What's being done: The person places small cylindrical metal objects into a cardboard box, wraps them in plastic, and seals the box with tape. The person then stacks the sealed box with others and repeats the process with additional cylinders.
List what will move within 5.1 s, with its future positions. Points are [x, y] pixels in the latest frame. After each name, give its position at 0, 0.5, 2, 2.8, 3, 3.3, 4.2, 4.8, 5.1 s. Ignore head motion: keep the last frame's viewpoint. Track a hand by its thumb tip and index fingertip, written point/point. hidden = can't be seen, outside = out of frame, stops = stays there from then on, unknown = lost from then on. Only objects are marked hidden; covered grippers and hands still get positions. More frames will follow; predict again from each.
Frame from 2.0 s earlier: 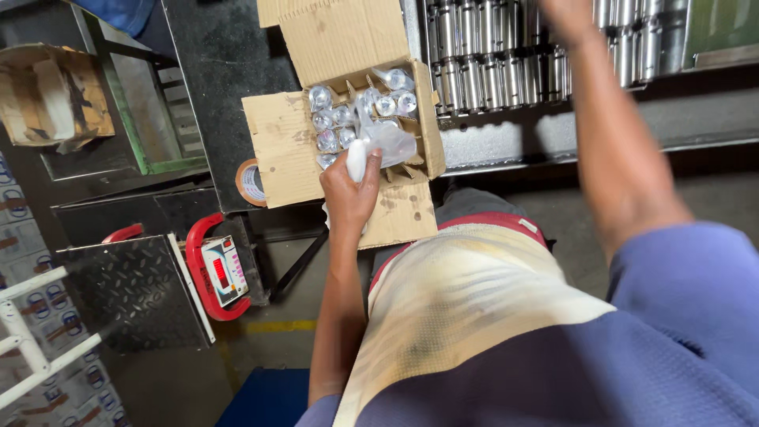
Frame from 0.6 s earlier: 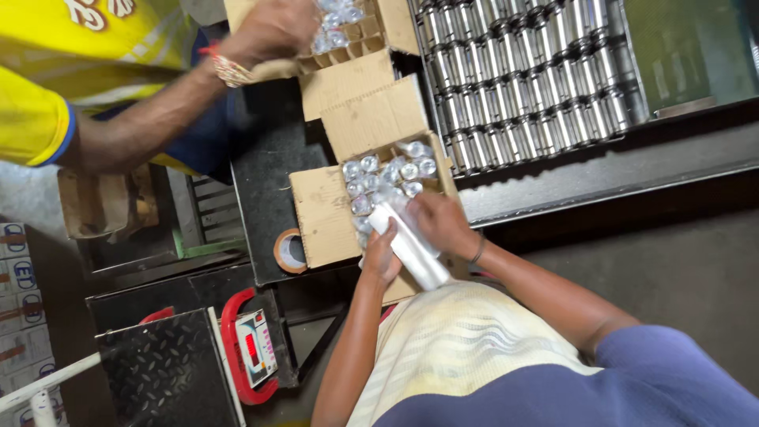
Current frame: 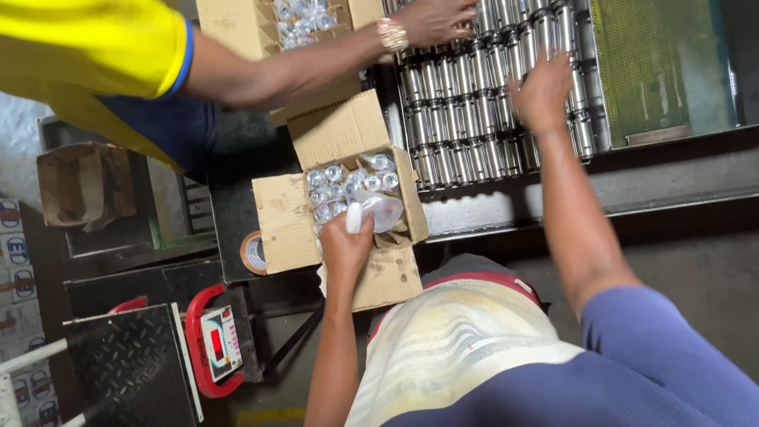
bundle of plastic bags: [353, 219] [360, 226] [388, 253] [361, 236] [372, 236] [379, 224] [346, 276] [341, 285] [357, 272]
clear plastic bag: hidden hidden [387, 222] [385, 214] [393, 214] [400, 209] [373, 162] stops
shiny metal cylinder: [544, 42] [423, 193] hidden hidden hidden hidden hidden hidden hidden
shiny metal cylinder: hidden hidden hidden [549, 36] [549, 36] [472, 114] [375, 163] stops
left hand: [370, 213]/[360, 222] [378, 206]/[376, 214] [370, 219]/[379, 212] [380, 227]/[375, 236] [388, 225]/[384, 230] [396, 214]/[391, 219] [340, 236]/[340, 243] [333, 246]/[334, 254] [351, 245]/[357, 237]
right hand: [497, 83]/[534, 48] [440, 182]/[432, 190] [402, 204]/[404, 200] [524, 64]/[544, 47] [510, 64]/[543, 51] [494, 121]/[489, 137] [394, 166]/[394, 160] [372, 176]/[373, 161] [365, 171]/[382, 161]

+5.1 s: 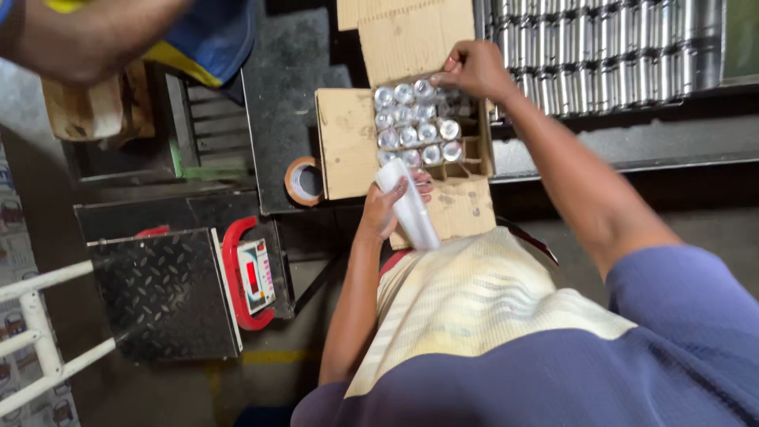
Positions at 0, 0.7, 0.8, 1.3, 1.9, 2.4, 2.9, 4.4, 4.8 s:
bundle of plastic bags: [408, 205] [451, 188] [439, 182] [396, 169] [464, 184] [389, 217] [392, 214] [413, 175] [423, 198]
clear plastic bag: hidden [497, 159] [492, 171] [431, 169] [425, 160] [424, 177] [428, 175] hidden hidden
clear plastic bag: hidden hidden hidden hidden hidden hidden hidden [433, 141] [441, 168]
shiny metal cylinder: hidden hidden hidden [494, 96] [452, 159] [435, 173] [429, 176] hidden hidden
shiny metal cylinder: hidden hidden hidden hidden hidden hidden hidden [464, 162] [446, 168]
left hand: [405, 175]/[410, 168] [468, 148]/[460, 143] [465, 151]/[456, 155] [414, 162]/[402, 174] [460, 184]/[467, 174] [392, 177]/[391, 182] [394, 181]/[397, 178] [437, 167]/[434, 170] [432, 176]/[431, 182]
right hand: [427, 94]/[446, 84] [504, 129]/[501, 135] [492, 159]/[498, 157] [481, 118]/[501, 113] [470, 184]/[466, 155] [431, 191]/[438, 172] [432, 173]/[443, 156] [485, 163]/[473, 184] [456, 178]/[450, 165]

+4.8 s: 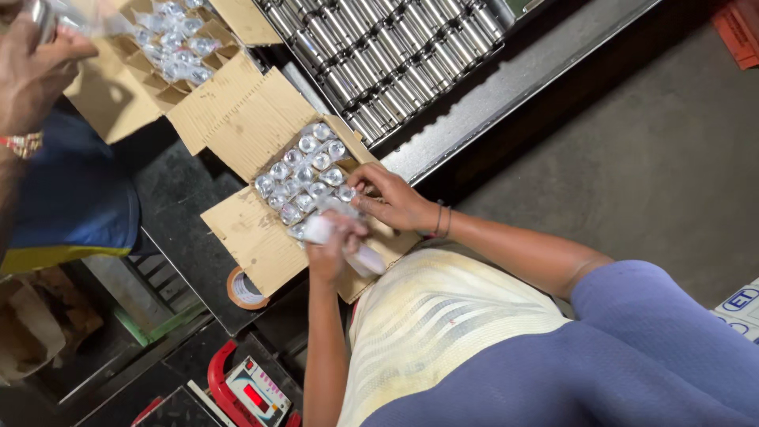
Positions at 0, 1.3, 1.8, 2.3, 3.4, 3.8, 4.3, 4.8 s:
bundle of plastic bags: [344, 243] [326, 247] [293, 250] [321, 220] [356, 255] [348, 237] [295, 232] [315, 232]
clear plastic bag: hidden [334, 213] [321, 216] [349, 195] [358, 180] hidden hidden hidden
clear plastic bag: hidden hidden hidden hidden hidden [358, 201] [318, 205] [333, 201]
shiny metal cylinder: hidden hidden hidden [398, 97] [361, 179] hidden hidden hidden
left hand: [340, 220]/[343, 225] [233, 89]/[229, 82] [309, 234]/[305, 241] [332, 207]/[330, 210] [341, 229]/[343, 221] [334, 207]/[331, 197] [318, 221]/[313, 226] [327, 209]/[328, 223]
right hand: [356, 212]/[348, 203] [339, 196]/[341, 195] [376, 170]/[384, 145] [385, 118]/[403, 113] [376, 181]/[364, 172] [349, 194]/[351, 189] [392, 143]/[391, 110] [391, 108]/[403, 126]

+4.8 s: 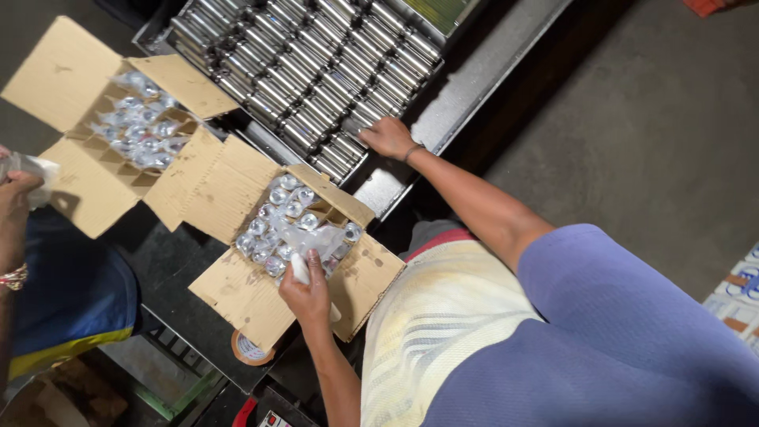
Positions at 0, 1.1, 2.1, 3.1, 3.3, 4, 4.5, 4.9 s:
bundle of plastic bags: [304, 275] [331, 301] [347, 260] [345, 276] [345, 293] [344, 325] [332, 286] [340, 304]
clear plastic bag: [315, 242] [332, 225] hidden hidden hidden hidden hidden hidden
clear plastic bag: hidden hidden [360, 246] [360, 239] [323, 196] [331, 171] hidden hidden
shiny metal cylinder: [357, 128] [333, 219] hidden hidden hidden hidden hidden hidden
shiny metal cylinder: hidden hidden hidden [363, 237] [330, 195] [332, 170] hidden hidden
left hand: [311, 251]/[316, 264] [302, 272]/[310, 278] [339, 235]/[326, 240] [321, 246]/[330, 246] [322, 265]/[331, 270] [346, 310]/[340, 315] [325, 265]/[327, 261] [315, 270]/[329, 263]
right hand: [355, 141]/[371, 154] [335, 229]/[332, 220] [352, 241]/[335, 221] [363, 229]/[354, 222] [340, 207]/[332, 192] [331, 178]/[332, 156] [358, 185]/[353, 195] [382, 213]/[374, 205]

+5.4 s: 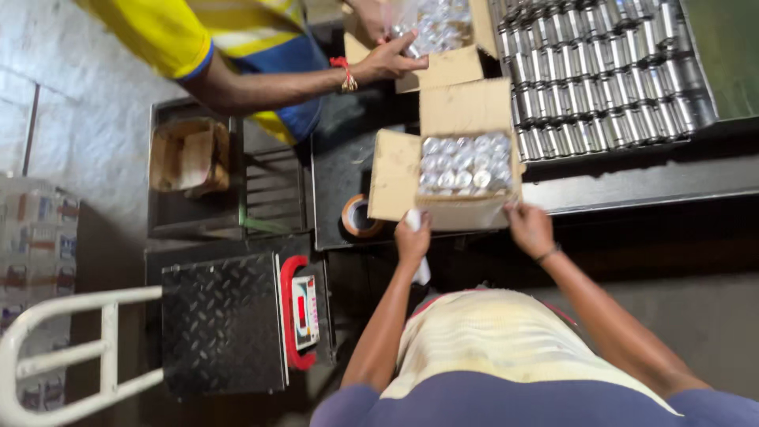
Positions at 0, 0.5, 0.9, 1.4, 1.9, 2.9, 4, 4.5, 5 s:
cardboard box with dividers: [465, 168] [448, 213] [450, 219] [450, 220] [450, 218] [430, 220] [461, 213] stops
roll of brown packing tape: [362, 216] [362, 216] [362, 216] [362, 216] [362, 216] [362, 216] [362, 216] [366, 220] [472, 194]
bundle of plastic bags: [417, 243] [383, 224] [383, 231] [383, 227] [380, 223] [336, 227] [416, 231] [423, 257] [426, 250]
left hand: [430, 206]/[425, 208] [420, 226]/[369, 203] [420, 232]/[371, 210] [419, 234]/[368, 209] [418, 234]/[361, 208] [352, 221]/[353, 194] [445, 213]/[435, 184] [481, 236]/[474, 215] [479, 231]/[460, 208]
right hand: [504, 204]/[510, 213] [474, 200]/[476, 201] [487, 227]/[486, 225] [482, 221]/[475, 218] [474, 247]/[466, 201] [441, 244]/[445, 216] [479, 281]/[472, 213] [377, 243]/[373, 235] [487, 215]/[486, 192]

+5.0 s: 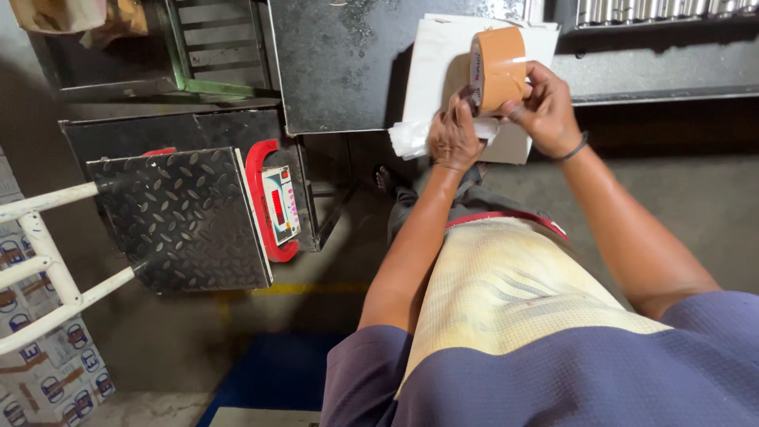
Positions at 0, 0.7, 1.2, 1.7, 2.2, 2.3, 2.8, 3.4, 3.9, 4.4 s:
cardboard box with dividers: [479, 89] [479, 89] [479, 89] [479, 89] [479, 89] [479, 89] [479, 89] [479, 89] [476, 88] [228, 217]
roll of brown packing tape: [498, 71] [492, 82] [505, 71] [481, 78] [467, 129] [465, 136] [456, 166] [348, 107] [345, 100] [345, 100]
bundle of plastic bags: [421, 136] [416, 135] [421, 136] [418, 136] [413, 199] [411, 202] [393, 200] [385, 200] [419, 163] [296, 258]
left hand: [490, 115]/[473, 83] [482, 126]/[482, 89] [499, 124]/[473, 85] [498, 113]/[464, 94] [459, 142]/[438, 130] [461, 143]/[438, 137] [435, 175]/[424, 167] [385, 168]/[391, 158] [428, 151]/[433, 153] [298, 246]/[305, 238]
right hand: [508, 98]/[513, 63] [507, 83]/[506, 69] [490, 44]/[481, 35] [432, 26]/[449, 17] [424, 37]/[437, 17] [428, 78]/[440, 57] [446, 134]/[440, 137] [356, 142]/[351, 134] outside/[508, 9] [171, 110]/[181, 118]

